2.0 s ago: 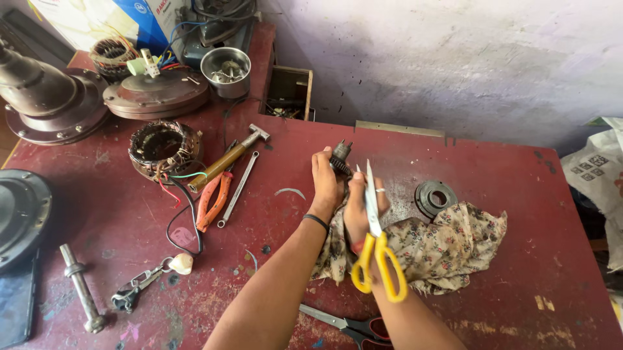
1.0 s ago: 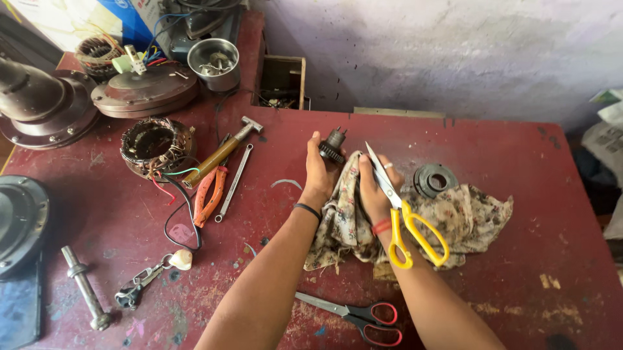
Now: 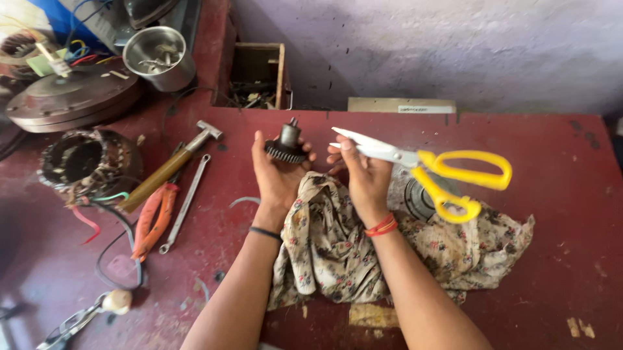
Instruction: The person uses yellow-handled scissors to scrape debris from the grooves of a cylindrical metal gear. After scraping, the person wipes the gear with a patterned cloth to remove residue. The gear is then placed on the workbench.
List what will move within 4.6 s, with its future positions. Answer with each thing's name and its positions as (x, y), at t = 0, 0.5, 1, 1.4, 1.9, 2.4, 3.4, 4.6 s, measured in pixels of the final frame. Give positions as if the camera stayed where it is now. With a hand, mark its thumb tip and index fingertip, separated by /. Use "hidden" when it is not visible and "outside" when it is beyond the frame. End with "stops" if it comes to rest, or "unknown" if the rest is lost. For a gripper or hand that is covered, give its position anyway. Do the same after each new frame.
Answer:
yellow-handled scissors: (409, 158) (403, 165) (401, 180) (398, 175) (383, 175) stops
cylindrical metal gear: (286, 145) (297, 144) (295, 149) (296, 147) (302, 145) stops
left hand: (256, 133)/(293, 136) (267, 132)/(292, 137) (265, 135)/(302, 137) (263, 131)/(302, 136) (274, 130)/(308, 134) (281, 129)/(302, 130) (277, 130)/(309, 140) (275, 130)/(296, 133)
right hand: (347, 145)/(339, 138) (337, 152)/(335, 143) (334, 160)/(330, 152) (328, 159)/(324, 152) (316, 157)/(318, 146) (314, 155)/(314, 145) (314, 156)/(312, 149) (314, 159)/(314, 150)

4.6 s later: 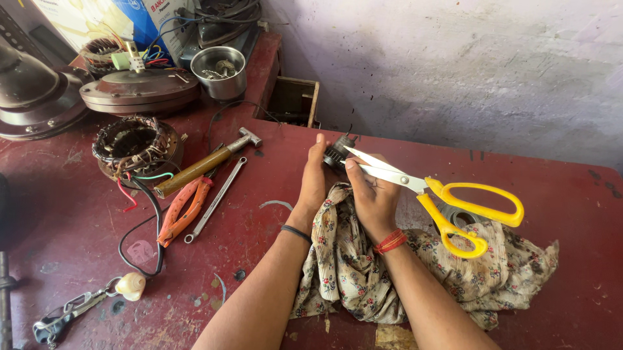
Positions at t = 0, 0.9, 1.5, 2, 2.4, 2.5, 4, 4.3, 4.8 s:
yellow-handled scissors: (416, 184) (415, 180) (415, 189) (413, 183) (429, 184) (428, 187) (438, 176) (410, 172) (386, 183)
cylindrical metal gear: (338, 153) (336, 152) (337, 153) (337, 151) (348, 157) (340, 154) (323, 150) (308, 144) (309, 140)
left hand: (316, 138)/(334, 144) (316, 139)/(332, 145) (319, 139)/(328, 141) (324, 142)/(324, 143) (332, 145)/(333, 146) (323, 142)/(327, 144) (300, 143)/(310, 145) (281, 140)/(309, 136) (281, 135)/(317, 130)
right hand: (351, 164)/(351, 157) (353, 162)/(354, 154) (354, 161)/(353, 155) (351, 160)/(353, 154) (368, 155)/(369, 146) (368, 156)/(369, 148) (368, 163)/(365, 162) (343, 191)/(339, 193) (325, 203)/(321, 201)

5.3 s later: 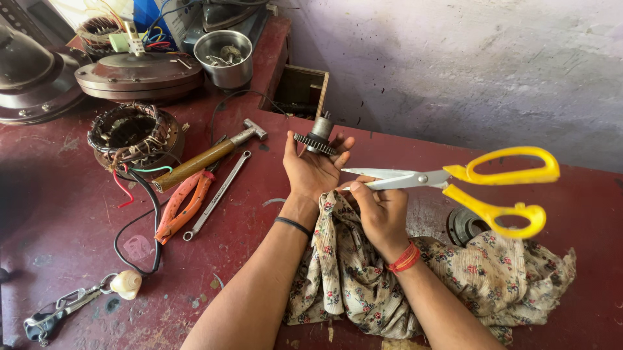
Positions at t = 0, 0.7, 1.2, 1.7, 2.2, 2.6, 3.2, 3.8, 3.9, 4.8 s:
yellow-handled scissors: (435, 178) (432, 199) (428, 200) (433, 197) (433, 200) (431, 200) (434, 200) (435, 199) (435, 199) (432, 205)
cylindrical metal gear: (317, 137) (341, 145) (346, 144) (349, 147) (344, 146) (347, 147) stops
left hand: (287, 132)/(331, 128) (314, 125)/(347, 142) (322, 125)/(357, 142) (329, 128)/(351, 150) (322, 127)/(353, 147) (327, 127)/(356, 150) (330, 128)/(359, 152) stops
right hand: (355, 183)/(346, 187) (364, 167)/(362, 161) (363, 166)/(364, 163) (366, 167)/(367, 165) (366, 167)/(366, 162) (367, 166)/(367, 160) (367, 166)/(365, 163) (371, 164)/(371, 163) (372, 165)/(371, 164) (368, 167)/(366, 166)

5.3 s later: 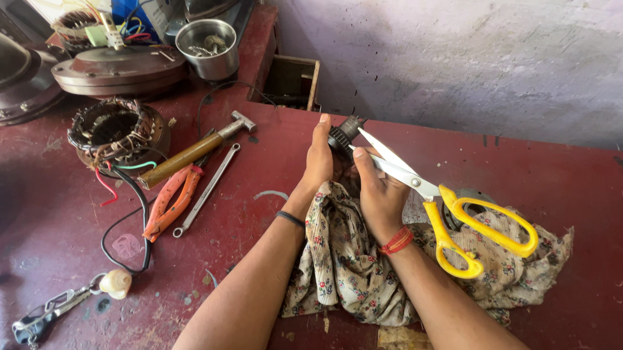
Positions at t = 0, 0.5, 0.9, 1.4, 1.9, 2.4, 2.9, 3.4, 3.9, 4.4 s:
yellow-handled scissors: (426, 189) (428, 187) (434, 186) (431, 184) (434, 181) (431, 172) (387, 159) (388, 141) (457, 172) (442, 181)
cylindrical metal gear: (344, 136) (343, 138) (344, 137) (344, 134) (344, 134) (327, 128) (316, 125) (313, 126) (331, 125) (351, 132)
left hand: (323, 117)/(348, 131) (322, 116)/(347, 133) (323, 117)/(348, 136) (323, 117)/(336, 123) (323, 117)/(335, 120) (300, 116)/(333, 131) (284, 115)/(322, 122) (282, 115)/(321, 121) (308, 111)/(340, 123) (337, 117)/(353, 132)
right hand: (360, 153)/(359, 150) (363, 153)/(361, 152) (364, 153)/(361, 154) (363, 153)/(362, 153) (366, 152)/(364, 152) (355, 161)/(348, 163) (344, 224)/(329, 203) (349, 201)/(346, 200) (381, 141)/(374, 135) (370, 150)/(369, 146)

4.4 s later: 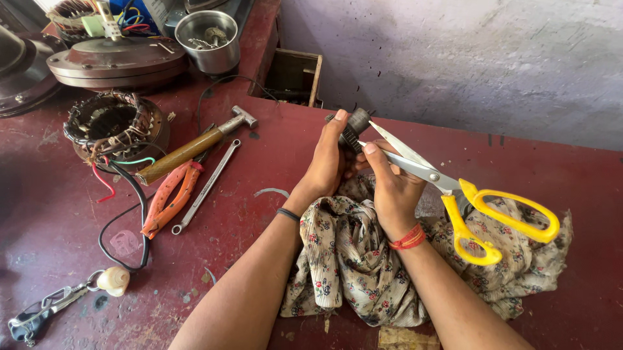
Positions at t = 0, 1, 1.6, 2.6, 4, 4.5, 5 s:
left hand: (338, 114)/(354, 130) (333, 111)/(349, 126) (342, 115)/(349, 127) (321, 108)/(349, 135) (336, 112)/(359, 131) stops

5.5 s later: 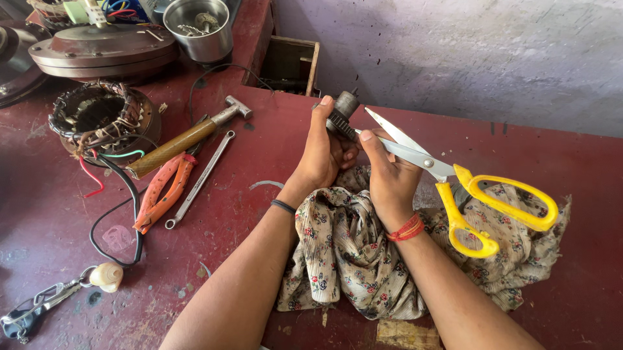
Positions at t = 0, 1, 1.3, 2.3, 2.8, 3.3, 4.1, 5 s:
yellow-handled scissors: (440, 169) (425, 181) (423, 178) (440, 158) (385, 157) (438, 113) (442, 174) (447, 168)
cylindrical metal gear: (342, 115) (333, 117) (334, 117) (317, 109) (308, 110) (317, 113) (340, 115) (347, 119)
floral patterned cloth: (386, 253) (386, 253) (386, 253) (386, 253) (386, 253) (405, 236) (390, 249) (390, 249)
left hand: (325, 99)/(347, 127) (312, 106)/(341, 132) (316, 106)/(344, 126) (291, 99)/(330, 110) (277, 102)/(319, 115) (284, 97)/(327, 114) (320, 95)/(349, 107) (327, 98)/(357, 124)
right hand: (368, 136)/(365, 133) (351, 143)/(351, 139) (350, 141)/(352, 139) (357, 150)/(352, 149) (351, 219)/(348, 211) (367, 154)/(358, 153) (363, 138)/(366, 132) (370, 136)/(370, 140)

